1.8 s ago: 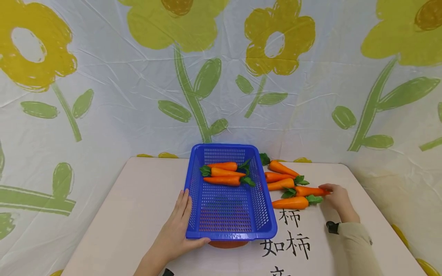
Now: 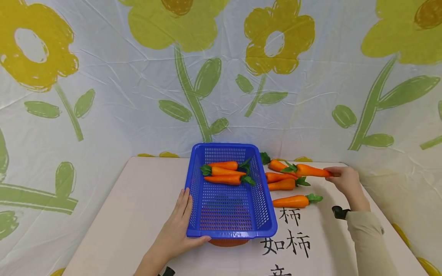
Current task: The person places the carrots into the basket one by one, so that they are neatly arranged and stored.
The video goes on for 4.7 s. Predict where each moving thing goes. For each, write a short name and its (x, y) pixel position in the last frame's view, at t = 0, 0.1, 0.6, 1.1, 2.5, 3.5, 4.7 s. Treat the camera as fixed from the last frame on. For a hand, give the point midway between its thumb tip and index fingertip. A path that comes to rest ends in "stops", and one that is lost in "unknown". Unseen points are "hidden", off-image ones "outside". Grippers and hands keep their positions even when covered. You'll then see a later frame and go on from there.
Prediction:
orange toy carrot with green leaves: (309, 171) (307, 167) (293, 155) (273, 154) (222, 173) (221, 185) (222, 187)
right hand: (328, 175) (326, 172) (312, 162) (293, 159) (242, 174) (239, 187) (237, 179)

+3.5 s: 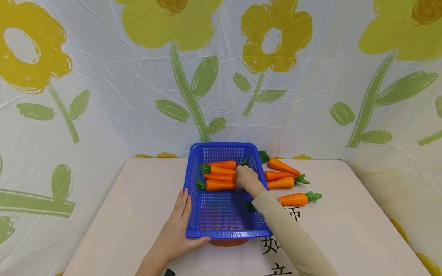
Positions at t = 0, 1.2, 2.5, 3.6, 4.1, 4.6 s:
right hand: (239, 186) (236, 178) (289, 171) (301, 200) stops

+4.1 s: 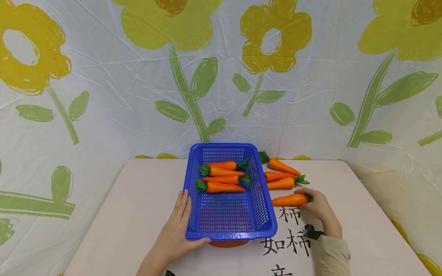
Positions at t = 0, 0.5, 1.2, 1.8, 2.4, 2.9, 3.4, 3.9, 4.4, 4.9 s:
orange toy carrot with green leaves: (292, 200) (293, 198) (295, 184) (288, 179) (270, 168) (244, 164) (228, 178) (227, 192) stops
right hand: (300, 201) (301, 198) (305, 187) (300, 182) (283, 170) (256, 166) (238, 177) (238, 190) unknown

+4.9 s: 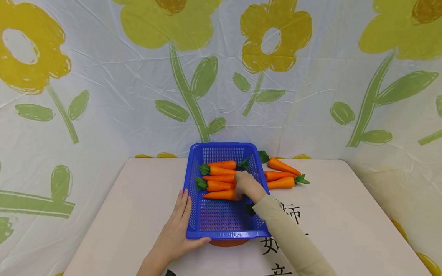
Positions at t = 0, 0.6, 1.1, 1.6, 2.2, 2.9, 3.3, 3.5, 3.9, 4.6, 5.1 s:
dark orange toy carrot with thin leaves: (276, 176) (276, 176) (276, 176) (276, 176) (276, 176) (277, 178) (278, 176) (278, 174) (279, 172) (283, 158) (277, 154)
orange toy carrot with green leaves: (282, 182) (282, 182) (282, 182) (282, 182) (282, 182) (284, 192) (284, 195) stops

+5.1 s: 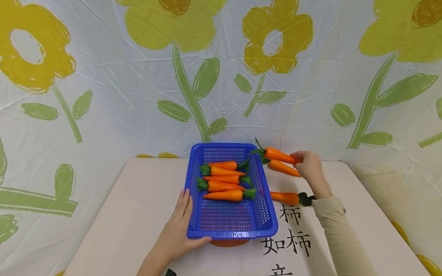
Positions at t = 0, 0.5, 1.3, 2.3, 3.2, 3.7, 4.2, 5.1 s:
dark orange toy carrot with thin leaves: (278, 155) (258, 159) (233, 177) hidden (222, 203) stops
right hand: (296, 161) (276, 163) (254, 177) unknown

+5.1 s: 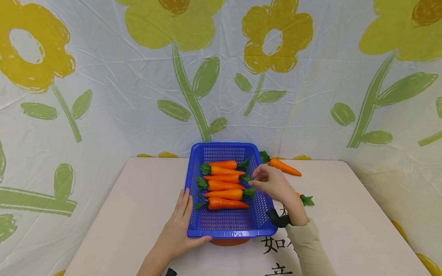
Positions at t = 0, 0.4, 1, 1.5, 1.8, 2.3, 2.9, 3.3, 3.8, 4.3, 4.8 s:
orange toy carrot with green leaves: (298, 197) (298, 197) (298, 197) (288, 196) (288, 195) (288, 195) (290, 194) (291, 192) (292, 188) (294, 183) (292, 177)
right hand: (253, 182) (277, 175) (294, 184) (293, 195) (292, 198) (293, 198) (294, 197) (296, 195) (300, 192) (304, 187) (302, 182)

